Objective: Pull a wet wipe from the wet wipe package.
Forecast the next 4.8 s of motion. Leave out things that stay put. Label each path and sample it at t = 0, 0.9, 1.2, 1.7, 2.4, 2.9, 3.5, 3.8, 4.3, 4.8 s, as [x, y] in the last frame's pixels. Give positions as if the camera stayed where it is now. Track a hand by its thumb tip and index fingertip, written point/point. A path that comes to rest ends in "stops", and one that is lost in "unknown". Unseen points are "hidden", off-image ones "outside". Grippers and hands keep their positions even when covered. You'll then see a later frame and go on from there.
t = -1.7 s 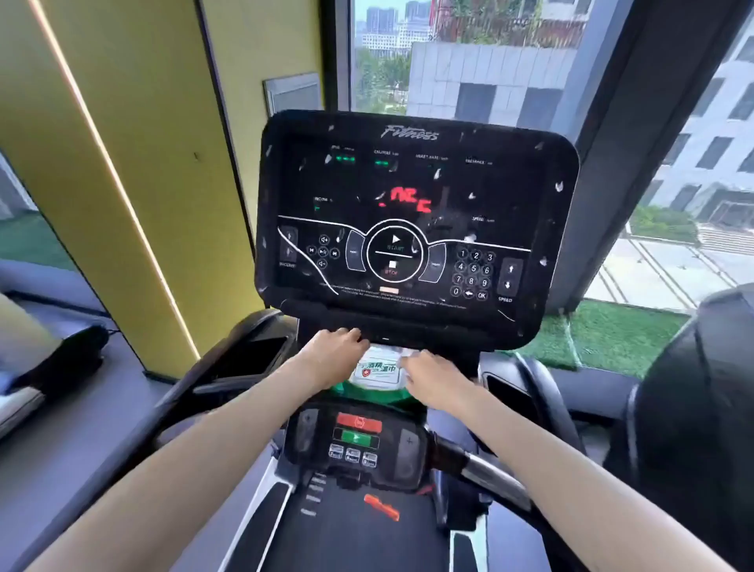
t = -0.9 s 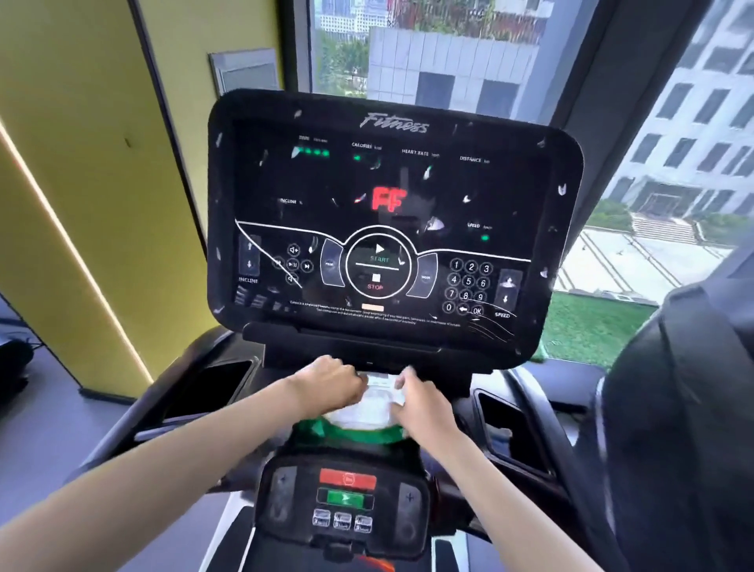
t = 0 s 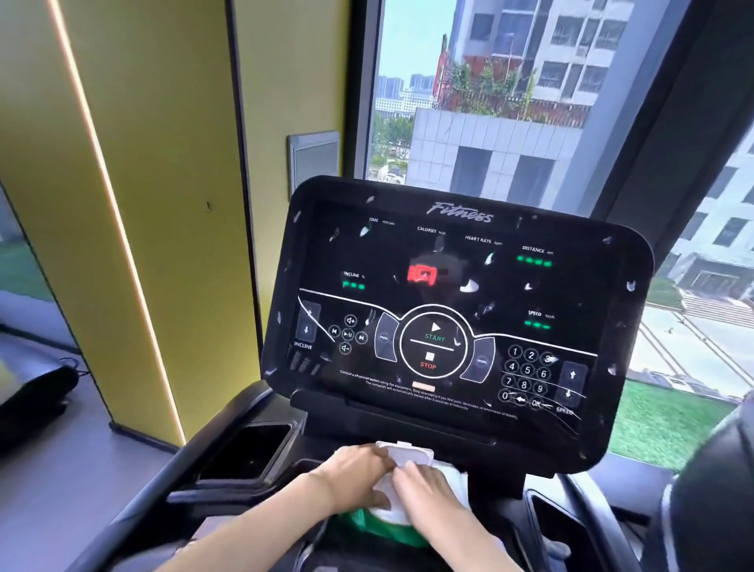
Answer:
white wet wipe: hidden [400, 484] [409, 486] [422, 484] [423, 450] [462, 495] [466, 504] [471, 501] [453, 498] [402, 416]
left hand: [386, 496]/[394, 462] [400, 506]/[395, 472] [400, 501]/[391, 457] [402, 504]/[384, 444] [395, 488]/[385, 460] [374, 469]/[399, 441] [366, 457]/[378, 456] [364, 477]/[398, 487] [409, 477]/[430, 455] [399, 401]/[385, 390]
right hand: [387, 487]/[397, 488] [396, 487]/[399, 476] [406, 469]/[406, 476] [440, 448]/[438, 453] [456, 401]/[455, 408] [461, 418]/[459, 443] [462, 424]/[472, 453] [463, 421]/[465, 445] [434, 432]/[437, 448] [429, 406]/[446, 401]

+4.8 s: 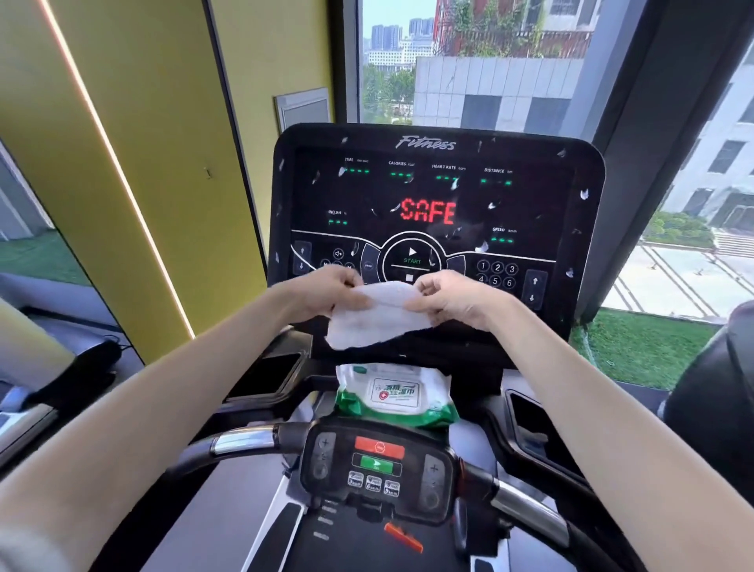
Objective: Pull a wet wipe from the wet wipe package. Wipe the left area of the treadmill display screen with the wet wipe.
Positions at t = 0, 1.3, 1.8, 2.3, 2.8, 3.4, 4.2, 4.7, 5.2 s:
white wet wipe: [377, 316] [380, 288] [378, 274] [375, 276] [444, 285] [408, 278] [317, 250] [301, 241] [309, 218]
left hand: [375, 305]/[362, 297] [355, 261]/[354, 248] [349, 252]/[349, 228] [347, 241]/[356, 252] [433, 267]/[423, 269] [387, 279]/[402, 265] [292, 236]/[299, 235] [294, 228]/[300, 219] [305, 207]/[314, 194]
right hand: [399, 306]/[412, 301] [395, 270]/[386, 260] [407, 260]/[405, 246] [411, 254]/[414, 253] [475, 211]/[441, 238] [432, 279]/[423, 264] [335, 241]/[327, 234] [317, 222]/[304, 229] [317, 198]/[310, 204]

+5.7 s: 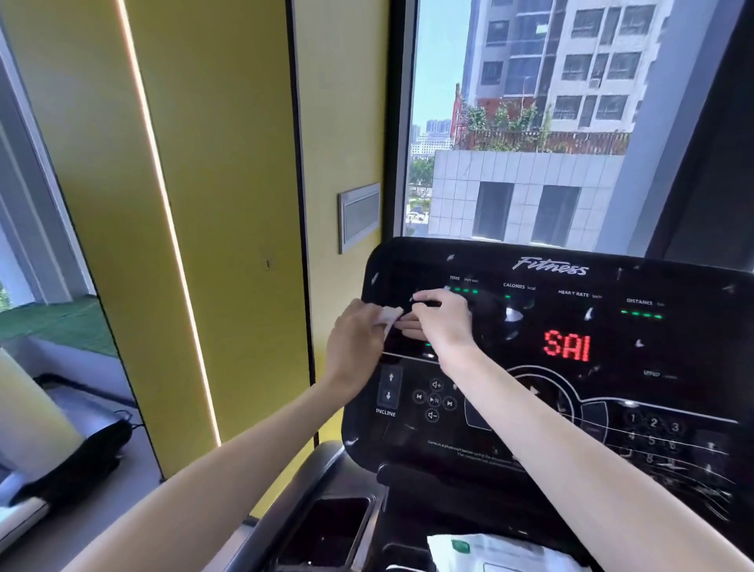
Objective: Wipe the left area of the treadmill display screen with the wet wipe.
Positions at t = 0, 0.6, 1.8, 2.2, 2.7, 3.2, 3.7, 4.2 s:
white wet wipe: [388, 317] [377, 265] [385, 262] [381, 290] [386, 337] [373, 307] [380, 304] [370, 352]
left hand: [375, 321]/[385, 322] [358, 273]/[371, 263] [368, 263]/[385, 258] [366, 293]/[377, 285] [369, 336]/[383, 332] [357, 312]/[372, 309] [362, 304]/[376, 305] [359, 352]/[370, 354]
right hand: [417, 311]/[412, 297] [407, 328]/[404, 295] [413, 331]/[406, 296] [418, 330]/[405, 295] [426, 370]/[410, 335] [427, 374]/[411, 338] [423, 374]/[410, 338] [416, 367]/[409, 335]

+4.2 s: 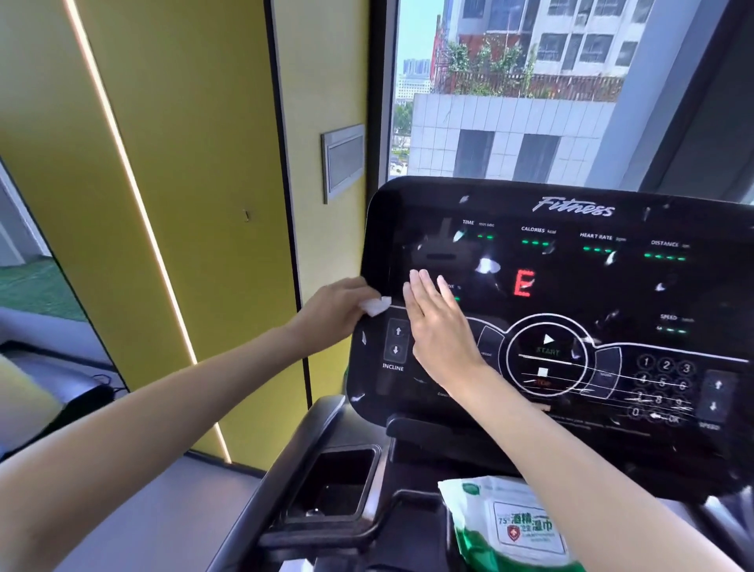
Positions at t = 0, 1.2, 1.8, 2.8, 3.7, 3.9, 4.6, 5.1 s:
white wet wipe: [376, 305] [368, 310] [367, 329] [372, 413] [377, 390] [365, 436] [384, 413] [354, 260]
left hand: [364, 306]/[376, 307] [350, 307]/[365, 309] [349, 330]/[363, 328] [346, 417]/[367, 411] [351, 398]/[370, 390] [338, 440]/[358, 434] [354, 429]/[375, 417] [349, 258]/[354, 265]
right hand: [427, 319]/[416, 286] [430, 365]/[420, 320] [436, 361]/[422, 323] [429, 417]/[409, 380] [421, 419]/[407, 380] [423, 415]/[408, 378] [419, 421]/[409, 381] [447, 333]/[429, 296]

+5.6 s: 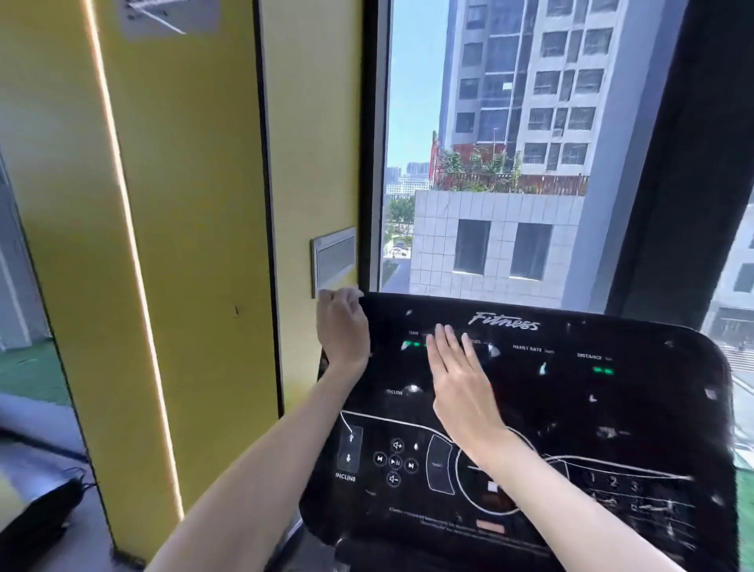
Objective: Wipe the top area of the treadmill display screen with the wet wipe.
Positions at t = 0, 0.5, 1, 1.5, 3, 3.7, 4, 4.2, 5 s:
white wet wipe: [344, 287] [350, 287] [409, 301] [402, 286] [437, 294] [443, 293] [468, 297] [524, 311] [537, 314]
left hand: [350, 298]/[359, 298] [353, 295]/[357, 294] [401, 309]/[401, 306] [400, 293]/[403, 300] [437, 300]/[442, 296] [447, 296]/[442, 300] [471, 303]/[469, 297] [519, 318]/[517, 314] [533, 327]/[532, 313]
right hand: [452, 391]/[438, 340] [455, 371]/[441, 338] [451, 367]/[439, 337] [452, 373]/[439, 340] [538, 386]/[518, 331] [558, 383]/[539, 330] [583, 393]/[569, 341] [585, 384]/[581, 338] [605, 382]/[581, 344]

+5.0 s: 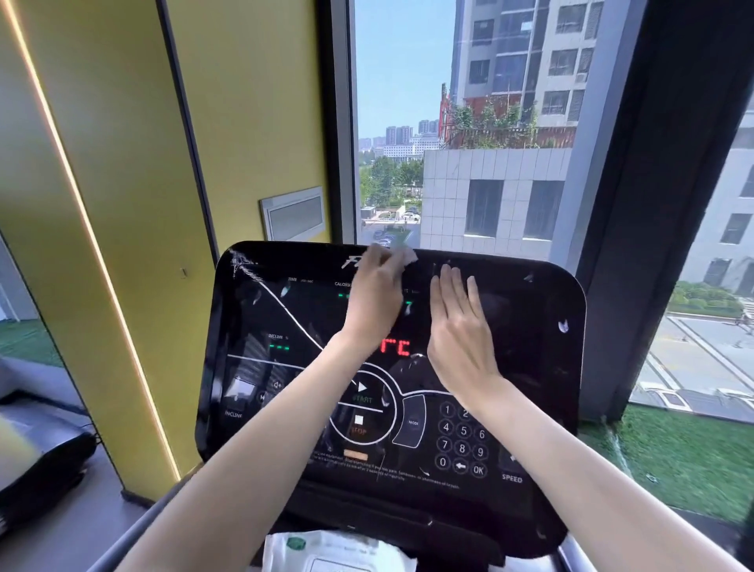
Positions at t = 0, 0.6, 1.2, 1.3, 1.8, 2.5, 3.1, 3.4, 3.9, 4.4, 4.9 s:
white wet wipe: [403, 255] [402, 245] [418, 241] [464, 259] [417, 243] [509, 265] [543, 271] [537, 263] [569, 277] [573, 280] [569, 269]
left hand: [397, 268]/[400, 254] [405, 255]/[405, 256] [419, 250]/[418, 251] [454, 269]/[455, 262] [422, 251]/[423, 251] [491, 278]/[500, 269] [528, 278]/[538, 272] [532, 266]/[533, 268] [553, 285]/[564, 290] [554, 289]/[572, 287] [558, 279]/[566, 283]
right hand: [451, 318]/[445, 284] [502, 321]/[491, 267] [504, 335]/[488, 280] [504, 332]/[488, 280] [504, 335]/[487, 277] [557, 354]/[548, 293] [563, 350]/[549, 291] [567, 344]/[551, 289] [594, 338]/[580, 285] [580, 403]/[567, 346] [577, 411]/[570, 350]

